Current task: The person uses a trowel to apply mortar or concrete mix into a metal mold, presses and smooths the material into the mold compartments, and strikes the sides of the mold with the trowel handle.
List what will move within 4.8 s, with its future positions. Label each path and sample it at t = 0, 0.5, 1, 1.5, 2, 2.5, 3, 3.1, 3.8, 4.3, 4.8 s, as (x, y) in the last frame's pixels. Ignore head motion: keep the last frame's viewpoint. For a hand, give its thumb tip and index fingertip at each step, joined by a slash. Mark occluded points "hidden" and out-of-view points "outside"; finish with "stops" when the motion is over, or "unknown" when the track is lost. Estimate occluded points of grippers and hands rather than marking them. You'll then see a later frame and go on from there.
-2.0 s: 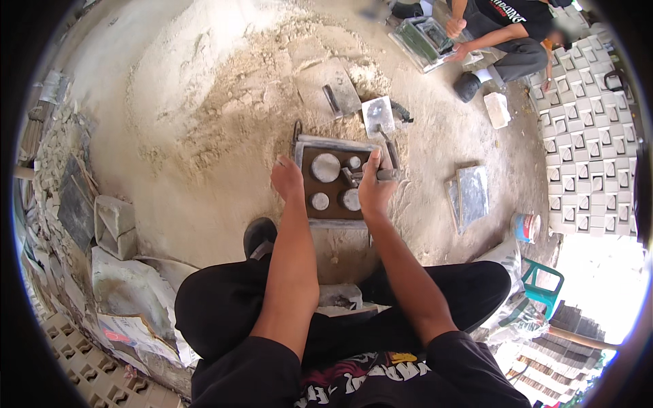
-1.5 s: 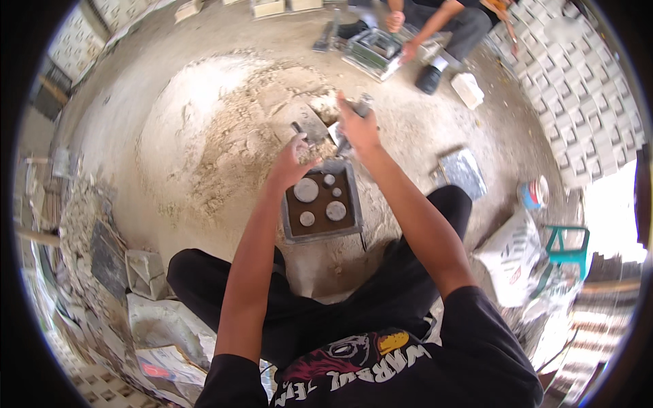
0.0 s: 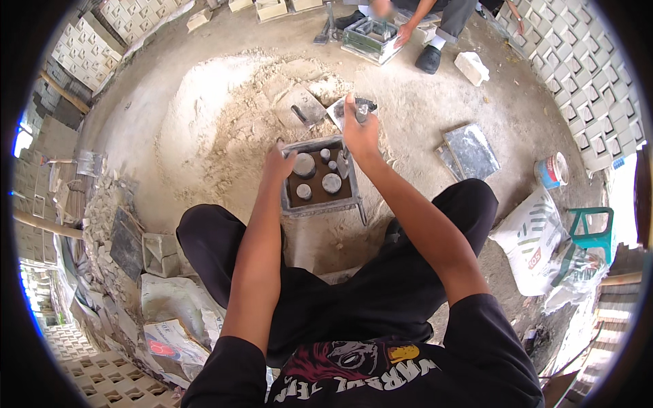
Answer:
metal hand tamper with rod handle: (355, 131) (347, 138) (349, 147) (359, 151) (355, 158) (357, 163) (355, 156) (354, 161) (352, 159) (356, 158) (350, 157)
left hand: (298, 155)/(287, 147) (289, 187)/(284, 185) (289, 187)/(284, 185) (289, 187)/(281, 181) (293, 188)/(282, 181) (295, 178)/(287, 181) (293, 180)/(281, 180) (297, 177)/(286, 180) (293, 176)/(280, 183) (299, 176)/(280, 183) (308, 172)/(291, 162)
right hand: (348, 101)/(347, 112) (343, 114)/(344, 126) (344, 125)/(343, 143) (351, 132)/(350, 147) (352, 136)/(350, 151) (349, 141)/(347, 159) (345, 133)/(343, 151) (349, 134)/(347, 151) (343, 138)/(341, 157) (353, 136)/(351, 154) (343, 132)/(345, 151)

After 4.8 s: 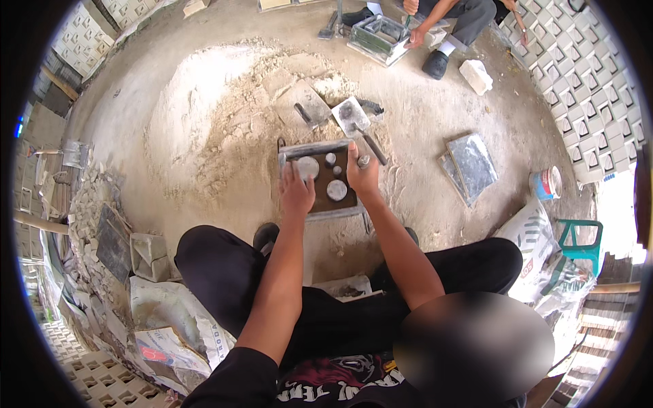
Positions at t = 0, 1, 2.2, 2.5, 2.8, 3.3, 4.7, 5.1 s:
metal hand tamper with rod handle: (360, 166) (363, 140) (350, 135) (348, 138) (350, 135) (354, 139) (358, 142) (362, 133)
left hand: (310, 177)/(291, 165) (323, 182)/(308, 160) (318, 166)/(310, 146) (311, 149)/(303, 144) (312, 148)/(305, 150) stops
right hand: (355, 140)/(354, 160) (366, 117)/(362, 140) (348, 117)/(355, 142) (346, 119)/(350, 139) (346, 118)/(349, 138) (352, 120)/(352, 140) (360, 123)/(358, 143) (361, 114)/(360, 133)

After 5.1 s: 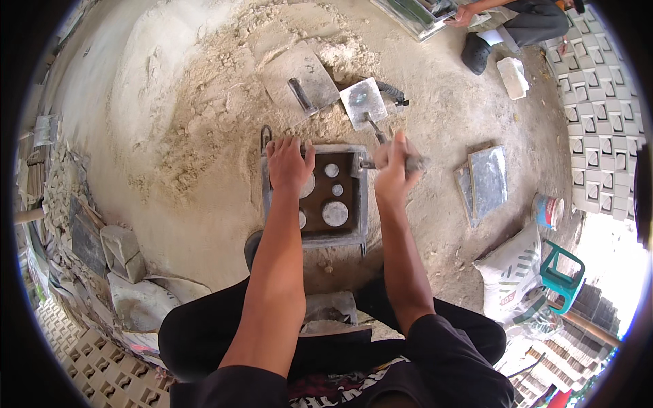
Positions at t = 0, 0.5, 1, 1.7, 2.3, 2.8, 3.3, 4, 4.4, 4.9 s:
metal hand tamper with rod handle: (390, 163) (380, 163) (369, 167) (384, 182) (378, 193) (389, 210) (395, 204) (385, 173) (389, 187) (388, 218)
right hand: (395, 134)/(387, 160) (379, 138)/(374, 162) (366, 142)/(361, 167) (378, 155)/(371, 180) (381, 171)/(371, 194) (382, 184)/(373, 207) (398, 175)/(383, 197) (396, 152)/(382, 175) (393, 159)/(380, 180) (395, 192)/(381, 212)

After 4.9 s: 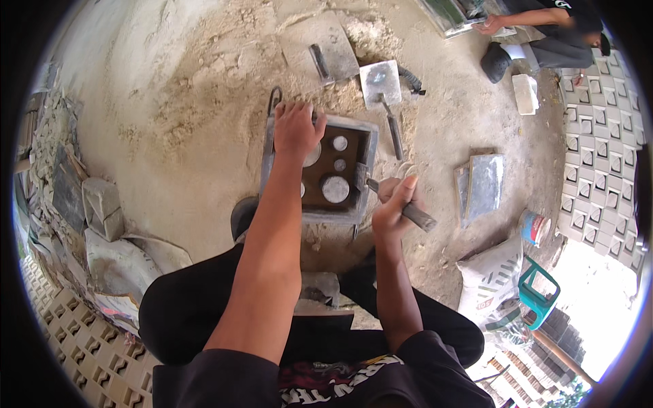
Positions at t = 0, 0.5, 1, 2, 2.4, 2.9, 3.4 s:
metal hand tamper with rod handle: (394, 198) (387, 232) (383, 235) (378, 216) (383, 185) (391, 176) (398, 160)
left hand: (318, 110)/(307, 107) (318, 109)/(307, 106) (318, 110)/(307, 107) (315, 109)/(305, 109) (326, 115)/(311, 104) (337, 167)/(338, 113) (339, 164)/(334, 109)
right hand: (406, 172)/(387, 191) (395, 201)/(380, 222) (394, 214)/(376, 233) (377, 192)/(365, 215) (387, 161)/(373, 186) (391, 147)/(380, 173) (400, 129)/(388, 157)

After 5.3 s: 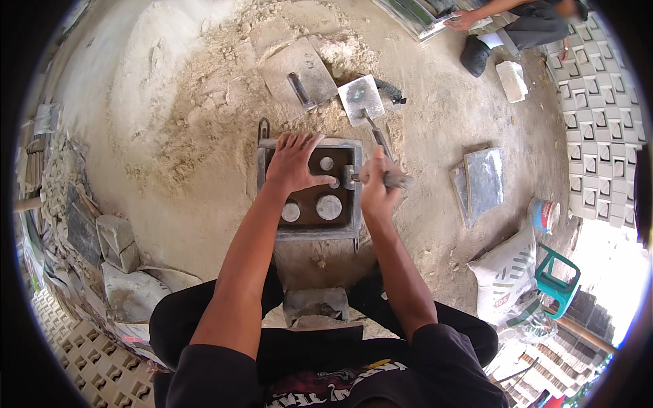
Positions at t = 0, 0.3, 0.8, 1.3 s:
metal hand tamper with rod handle: (374, 178) (378, 181) (387, 209) (364, 215)
right hand: (377, 152)/(364, 176) (381, 159)/(375, 185) (405, 200)/(396, 221) (364, 221)/(372, 226)

